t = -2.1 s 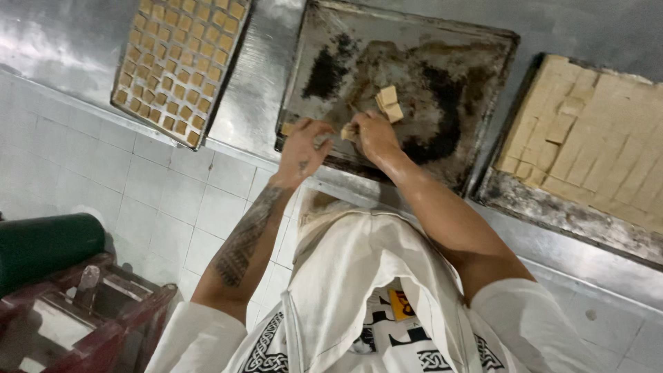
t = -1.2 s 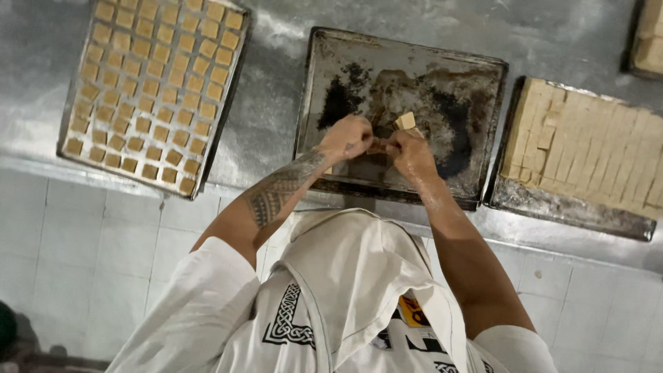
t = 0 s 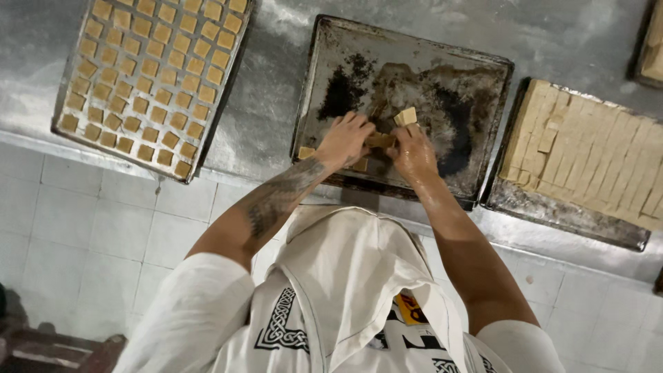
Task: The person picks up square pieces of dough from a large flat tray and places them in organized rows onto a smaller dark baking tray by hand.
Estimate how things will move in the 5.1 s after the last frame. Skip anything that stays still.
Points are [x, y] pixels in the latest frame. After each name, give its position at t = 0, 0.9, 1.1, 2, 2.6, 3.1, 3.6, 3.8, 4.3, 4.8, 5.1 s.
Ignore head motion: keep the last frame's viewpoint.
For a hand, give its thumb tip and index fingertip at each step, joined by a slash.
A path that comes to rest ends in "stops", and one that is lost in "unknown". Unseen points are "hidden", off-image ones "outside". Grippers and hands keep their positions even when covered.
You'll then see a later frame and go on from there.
square dough piece: hidden [364, 136] [364, 141] [364, 167] stops
square dough piece: hidden [386, 145] [383, 163] [384, 171] stops
square dough piece: hidden hidden hidden hidden [370, 127] [396, 154] [408, 171] [407, 172] [404, 174] stops
square dough piece: hidden hidden hidden hidden [384, 131] [418, 159] [421, 174] [420, 176] [419, 178] stops
square dough piece: hidden hidden hidden hidden hidden hidden hidden hidden [375, 142] [384, 142] [417, 153]
left hand: [364, 150]/[369, 130] [359, 141]/[357, 136] [361, 162]/[362, 156] [347, 130]/[352, 124] [370, 129]/[362, 125] [392, 152]/[385, 150] [399, 170]/[398, 158] [391, 176]/[396, 159] [354, 138]/[356, 124] [360, 137]/[356, 132] [370, 149]/[370, 141]
right hand: [391, 153]/[396, 135] [386, 145]/[386, 142] [383, 167]/[383, 158] [381, 134]/[377, 124] [388, 126]/[386, 129] [416, 159]/[417, 162] [417, 177]/[422, 158] [416, 179]/[419, 161] [379, 146]/[381, 136] [388, 144]/[390, 141] [423, 152]/[419, 149]

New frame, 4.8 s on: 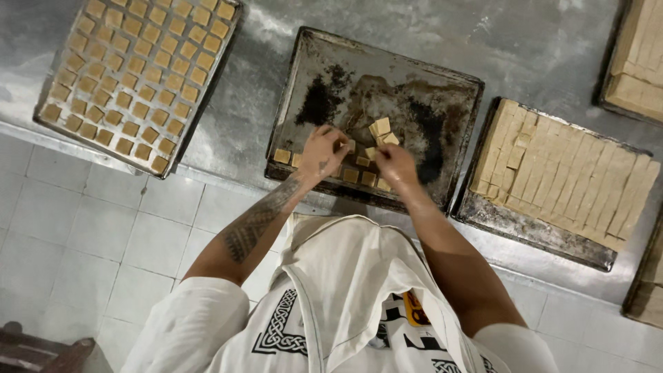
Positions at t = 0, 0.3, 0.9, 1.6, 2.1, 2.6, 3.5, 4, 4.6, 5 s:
square dough piece: [372, 152] [403, 163] [411, 190] [421, 198] stops
square dough piece: hidden hidden hidden hidden hidden hidden [362, 151] [463, 197] [460, 208] [458, 208]
square dough piece: hidden hidden hidden hidden hidden [326, 135] [346, 141] [378, 173] [366, 183] [362, 183]
left hand: [349, 147]/[345, 142] [359, 158]/[359, 151] [361, 160]/[356, 155] [342, 137]/[342, 134] [344, 145]/[339, 141] [325, 132]/[324, 138] [349, 152]/[344, 149] [377, 171]/[375, 167] [364, 181]/[362, 176] [361, 182]/[359, 178]
right hand: [376, 154]/[378, 152] [409, 163]/[405, 160] [413, 194]/[418, 186] [473, 203]/[472, 199] [458, 191]/[461, 187] [376, 154]/[377, 147] [382, 141]/[381, 140] [453, 196]/[458, 198] [445, 207]/[457, 206] [441, 207]/[448, 197]

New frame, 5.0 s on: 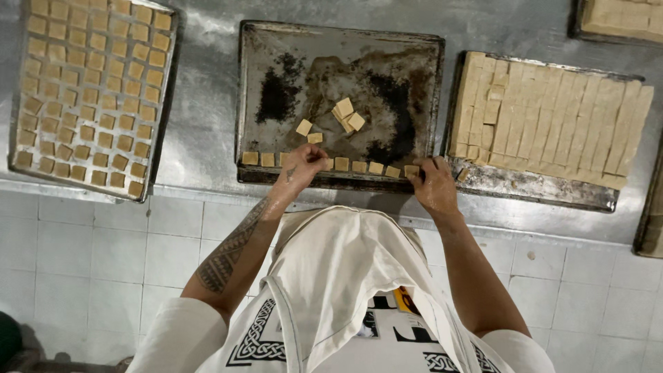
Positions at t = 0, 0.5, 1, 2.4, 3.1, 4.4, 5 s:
square dough piece: [327, 164] [335, 161] hidden hidden hidden [246, 139] [246, 139]
square dough piece: [304, 127] [304, 127] [304, 127] [274, 145] [273, 143] hidden hidden
square dough piece: [315, 138] [315, 138] [315, 138] [299, 148] [306, 142] hidden hidden
left hand: [325, 163]/[324, 159] [341, 161]/[340, 152] [291, 142]/[291, 138] [279, 147]/[287, 130] [283, 149]/[285, 131] [335, 124]/[364, 95] [344, 113]/[356, 97]
right hand: [410, 175]/[416, 163] [383, 166]/[385, 156] [342, 145]/[347, 138] [314, 142]/[309, 136] [332, 136]/[333, 122] [358, 139]/[382, 107] [376, 123]/[380, 101]

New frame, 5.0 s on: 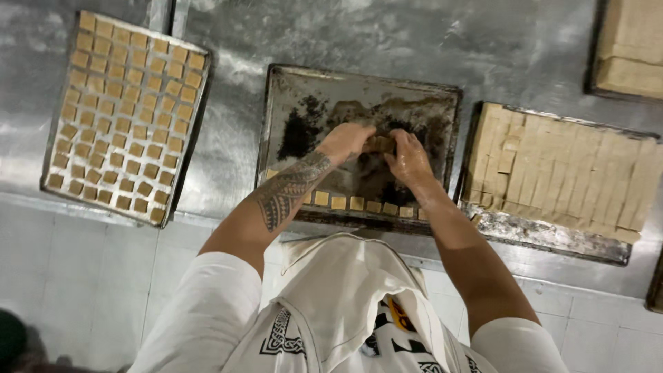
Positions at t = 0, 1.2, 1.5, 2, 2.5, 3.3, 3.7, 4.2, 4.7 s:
square dough piece: hidden hidden hidden hidden hidden [345, 130] [336, 116] [347, 170] [343, 169]
square dough piece: hidden hidden [374, 138] [375, 141] [390, 159] [377, 159] [375, 156] [368, 170] [358, 171]
left hand: [359, 143]/[371, 129] [312, 176]/[327, 157] [351, 145]/[357, 127] [345, 145]/[357, 132] [360, 143]/[356, 140] [347, 137]/[340, 128] [330, 122]/[326, 121] [341, 179]/[344, 161] [334, 165]/[341, 140]
right hand: [389, 153]/[394, 133] [353, 180]/[354, 164] [383, 145]/[385, 132] [381, 143]/[382, 137] [393, 159]/[396, 158] [379, 158]/[383, 155] [374, 156]/[378, 153] [372, 181]/[372, 163] [367, 161]/[368, 144]

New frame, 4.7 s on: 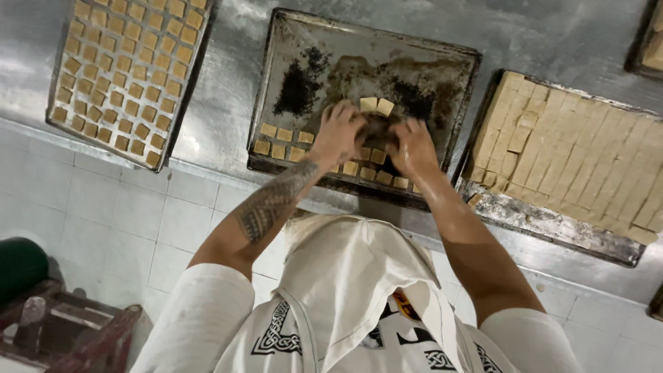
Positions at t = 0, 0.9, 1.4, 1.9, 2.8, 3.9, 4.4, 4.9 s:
square dough piece: [368, 105] [368, 114] [401, 166] [395, 170] stops
square dough piece: [385, 107] [414, 141] [421, 172] [412, 176] stops
square dough piece: hidden [383, 111] [383, 111] [381, 113] [429, 177] stops
square dough piece: hidden hidden hidden hidden [383, 115] [434, 135] [431, 161] [430, 161]
square dough piece: hidden hidden [366, 111] [364, 111] [368, 112] hidden [406, 155] [407, 157]
left hand: [353, 150]/[364, 124] [372, 120]/[367, 119] [389, 170]/[398, 150] [360, 128]/[355, 109] [367, 112]/[359, 111] [390, 145]/[383, 141] [399, 156]/[402, 141] [408, 151]/[410, 142]
right hand: [389, 149]/[393, 131] [412, 142]/[419, 141] [419, 178]/[425, 157] [392, 126]/[395, 113] [430, 188]/[434, 172] [430, 134]/[434, 133] [429, 170]/[438, 149] [434, 167]/[444, 150]

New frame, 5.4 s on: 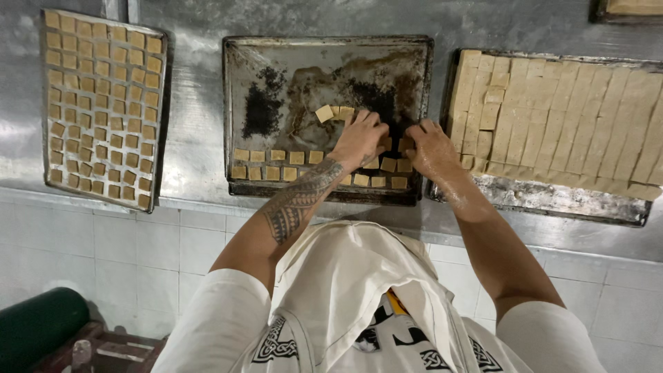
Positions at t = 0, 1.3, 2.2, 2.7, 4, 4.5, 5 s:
square dough piece: hidden [364, 110] [368, 142] stops
square dough piece: [324, 113] [341, 131] [348, 143] stops
square dough piece: [346, 114] [346, 114] [343, 110] [332, 134] [321, 142] stops
left hand: [383, 151]/[387, 129] [341, 133]/[340, 128] [331, 113]/[335, 97] [327, 137]/[325, 127] [336, 175]/[334, 165] [339, 176]/[338, 168] [336, 179]/[337, 172]
right hand: [408, 155]/[410, 135] [362, 116]/[367, 106] [409, 133]/[414, 122] [447, 155]/[454, 149] [628, 183]/[645, 186] [646, 195]/[662, 203] [623, 177]/[624, 187]

